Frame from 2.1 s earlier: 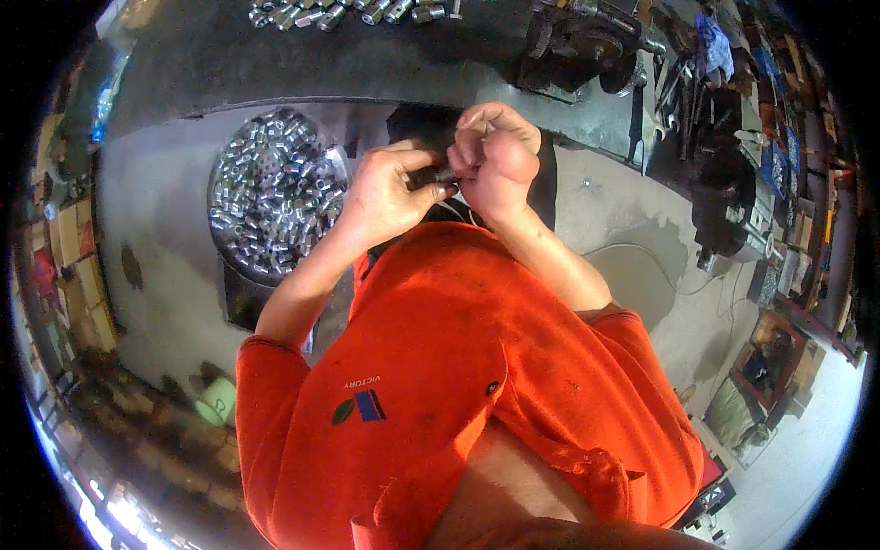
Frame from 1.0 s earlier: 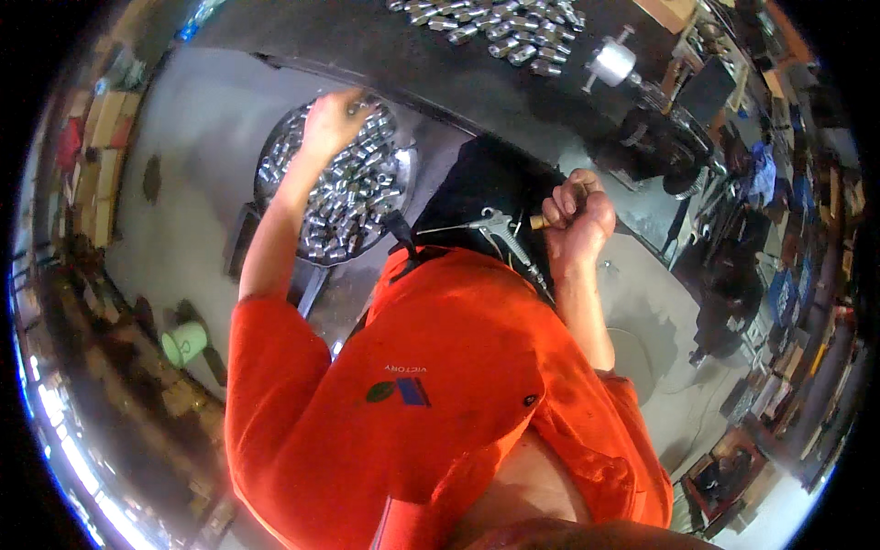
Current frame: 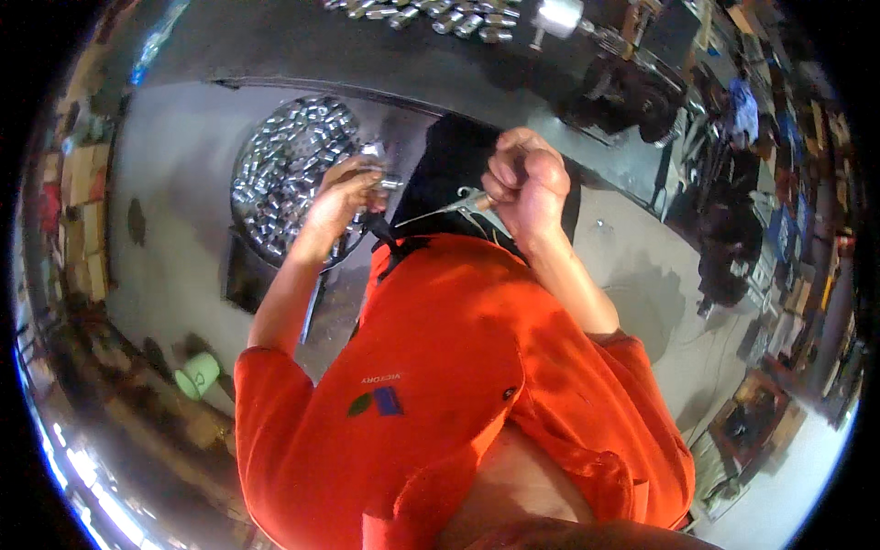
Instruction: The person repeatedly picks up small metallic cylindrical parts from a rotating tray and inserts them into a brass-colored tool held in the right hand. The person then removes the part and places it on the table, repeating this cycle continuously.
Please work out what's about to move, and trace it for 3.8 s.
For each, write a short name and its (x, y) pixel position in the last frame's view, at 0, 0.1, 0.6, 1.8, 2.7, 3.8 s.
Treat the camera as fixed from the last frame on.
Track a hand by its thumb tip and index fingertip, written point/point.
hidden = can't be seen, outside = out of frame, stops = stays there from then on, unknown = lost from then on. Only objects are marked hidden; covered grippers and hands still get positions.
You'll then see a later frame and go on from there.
brass-tipped hand tool: (484, 201) (486, 194) (527, 171) (522, 191) (492, 202) (514, 177)
small steel cylindrical fitting: (386, 181) (438, 183) (500, 173) hidden hidden hidden
small steel cylindrical fitting: hidden hidden hidden hidden (362, 162) (486, 181)
left hand: (375, 176)/(382, 173) (418, 175)/(432, 168) (490, 175)/(491, 160) (352, 43)/(342, 29) (353, 159)/(355, 144) (490, 188)/(491, 185)
right hand: (525, 158)/(509, 153) (533, 152)/(521, 147) (580, 141)/(567, 131) (573, 156)/(562, 145) (538, 156)/(517, 147) (564, 147)/(551, 136)

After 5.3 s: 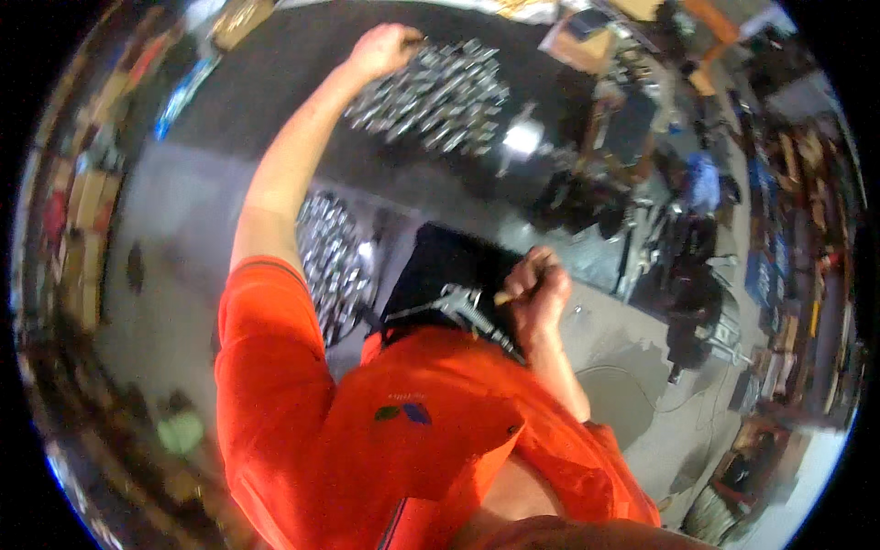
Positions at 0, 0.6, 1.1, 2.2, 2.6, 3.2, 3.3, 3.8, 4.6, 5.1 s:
brass-tipped hand tool: (502, 297) (473, 301) (463, 307) (513, 289) (518, 289) (519, 297) (515, 298) (488, 305) (478, 315) (471, 316)
small steel cylindrical fitting: hidden (319, 265) (363, 257) (489, 286) (439, 225) (448, 44) hidden hidden hidden hidden
small steel cylindrical fitting: hidden hidden hidden hidden hidden hidden hidden hidden (339, 256) (317, 266)
left hand: (415, 51)/(418, 39) (326, 268)/(312, 264) (371, 266)/(367, 253) (494, 303)/(486, 277) (445, 235)/(439, 212) (442, 46)/(450, 38) (437, 42)/(443, 32) (314, 246)/(314, 233) (331, 272)/(334, 263) (319, 259)/(315, 254)
right hand: (546, 263)/(536, 261) (510, 259)/(497, 253) (499, 264)/(483, 256) (548, 260)/(539, 251) (559, 259)/(550, 252) (558, 271)/(547, 263) (554, 270)/(544, 262) (524, 267)/(512, 261) (513, 278)/(499, 272) (504, 279)/(489, 272)

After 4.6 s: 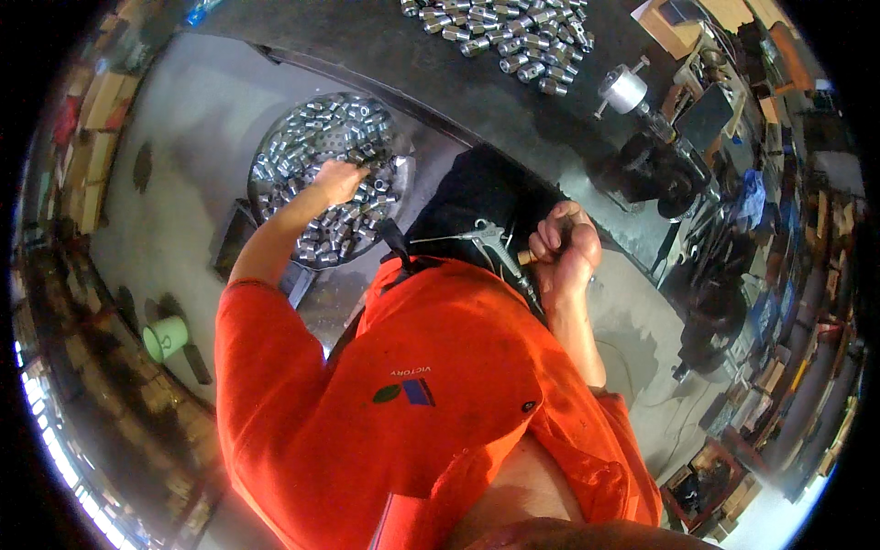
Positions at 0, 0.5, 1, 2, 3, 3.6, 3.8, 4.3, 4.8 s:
brass-tipped hand tool: (527, 256) (521, 255) (550, 232) (555, 246) (531, 252) (520, 253) (522, 235) (542, 223) (543, 214)
small steel cylindrical fitting: (369, 166) (345, 171) (510, 225) outside hidden hidden hidden hidden hidden
small steel cylindrical fitting: hidden hidden hidden hidden (365, 182) (386, 159) (454, 196) (512, 216) (520, 210)
left hand: (356, 182)/(361, 173) (350, 164)/(345, 159) (492, 203)/(508, 214) outside (368, 188)/(365, 168) (392, 168)/(394, 153) (458, 213)/(461, 188) (516, 230)/(517, 208) (521, 218)/(527, 194)
right hand: (573, 227)/(559, 216) (564, 225)/(551, 213) (610, 217)/(586, 200) (610, 229)/(601, 220) (575, 219)/(566, 209) (569, 217)/(554, 205) (580, 201)/(559, 187) (578, 212)/(570, 188) (582, 194)/(576, 179)

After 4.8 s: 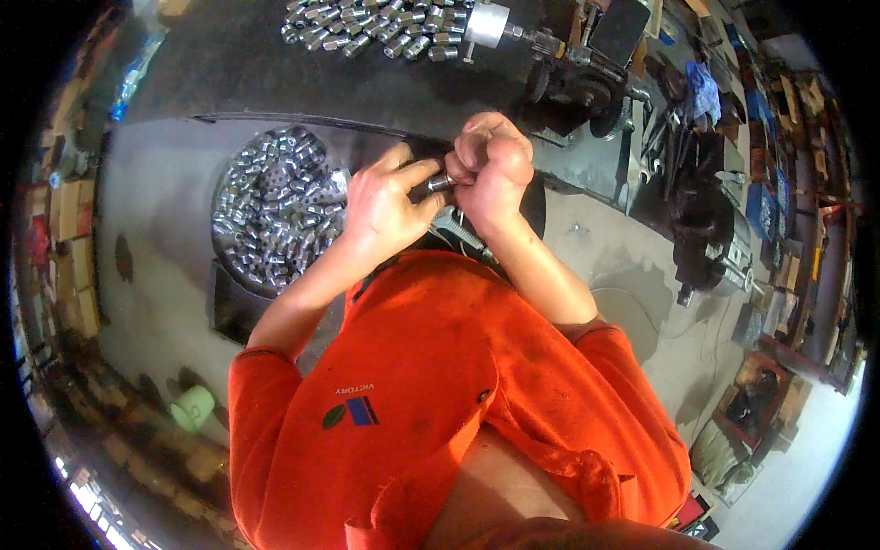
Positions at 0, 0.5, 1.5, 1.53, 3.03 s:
brass-tipped hand tool: (454, 179) (495, 171) (473, 218) (468, 218) (436, 189)
small steel cylindrical fitting: (436, 183) (414, 158) hidden hidden hidden
left hand: (440, 190)/(436, 165) (419, 163)/(410, 145) (287, 155)/(291, 141) (291, 184)/(296, 169) (420, 212)/(416, 186)
right hand: (488, 144)/(473, 131) (543, 137)/(535, 127) (512, 169)/(497, 165) (508, 168)/(493, 164) (475, 153)/(453, 141)

